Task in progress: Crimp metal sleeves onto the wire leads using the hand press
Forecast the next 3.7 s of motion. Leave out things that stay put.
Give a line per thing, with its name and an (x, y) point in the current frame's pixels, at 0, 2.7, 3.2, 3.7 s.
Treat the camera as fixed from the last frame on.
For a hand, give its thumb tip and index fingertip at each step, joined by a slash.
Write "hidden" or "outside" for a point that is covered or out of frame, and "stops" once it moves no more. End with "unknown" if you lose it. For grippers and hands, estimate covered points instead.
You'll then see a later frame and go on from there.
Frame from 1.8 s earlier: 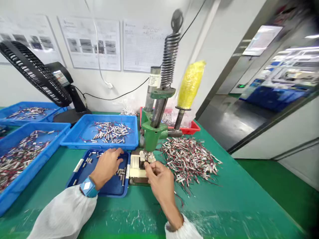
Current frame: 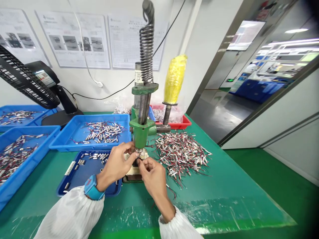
small metal sleeve: (138, 153) hidden (118, 214) (136, 204)

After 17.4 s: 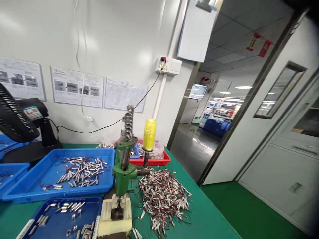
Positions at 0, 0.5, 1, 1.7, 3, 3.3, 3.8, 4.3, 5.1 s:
yellow-wrapped press lever: (150, 134) (150, 134) (150, 134) (150, 134) (150, 134) (150, 134) (150, 134) (165, 181) (152, 133)
small metal sleeve: hidden hidden hidden hidden (115, 198) (118, 201) (119, 204) (116, 212) hidden
red and black wire lead with white tip: hidden hidden (137, 235) (129, 212) (119, 206) (121, 205) (121, 209) (117, 217) hidden

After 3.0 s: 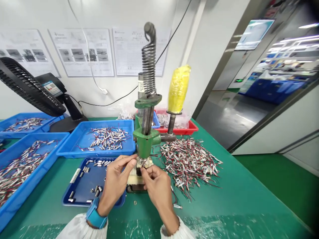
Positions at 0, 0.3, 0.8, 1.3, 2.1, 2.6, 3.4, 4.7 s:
yellow-wrapped press lever: (178, 89) (178, 89) (178, 89) (206, 144) (179, 89) stops
small metal sleeve: (138, 160) (141, 162) (142, 164) (140, 170) hidden hidden hidden hidden
red and black wire lead with white tip: (143, 166) (144, 165) (145, 168) (142, 174) hidden hidden hidden hidden
red and black wire lead with white tip: (177, 206) (177, 206) (177, 206) (177, 206) (177, 206) (177, 206) (171, 203) (144, 200)
tiny metal ring: (135, 202) (135, 202) (135, 202) (135, 202) (135, 202) (135, 202) hidden (143, 195)
left hand: (136, 161)/(139, 157) (142, 159)/(145, 152) (140, 162)/(142, 154) (138, 165)/(140, 159) (107, 142)/(107, 140) (109, 151)/(109, 143) (137, 209)/(141, 209) (143, 193)/(145, 193)
right hand: (142, 166)/(145, 179) (143, 167)/(145, 179) (155, 169)/(155, 175) (225, 74)/(212, 77) (152, 147)/(150, 148) (173, 172)/(171, 162) (173, 210)/(168, 207) (149, 207)/(142, 206)

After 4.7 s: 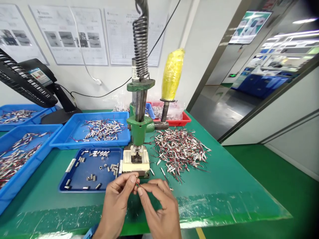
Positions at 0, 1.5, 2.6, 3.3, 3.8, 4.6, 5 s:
red and black wire lead with white tip: (138, 184) (144, 198) (140, 183) (133, 186) (130, 187) (137, 193) (135, 191)
tiny metal ring: (137, 179) hidden hidden (125, 181) (126, 182) (135, 179) (133, 180)
left hand: (137, 177)/(139, 177) (126, 168)/(126, 175) (120, 161)/(132, 164) (120, 165)/(134, 162) (121, 164)/(136, 163) (134, 179)/(136, 177) (132, 179)/(134, 177)
right hand: (142, 189)/(136, 188) (142, 184)/(148, 200) (144, 184)/(143, 193) (137, 188)/(136, 197) (134, 189)/(133, 196) (136, 182)/(134, 182) (133, 183)/(134, 175)

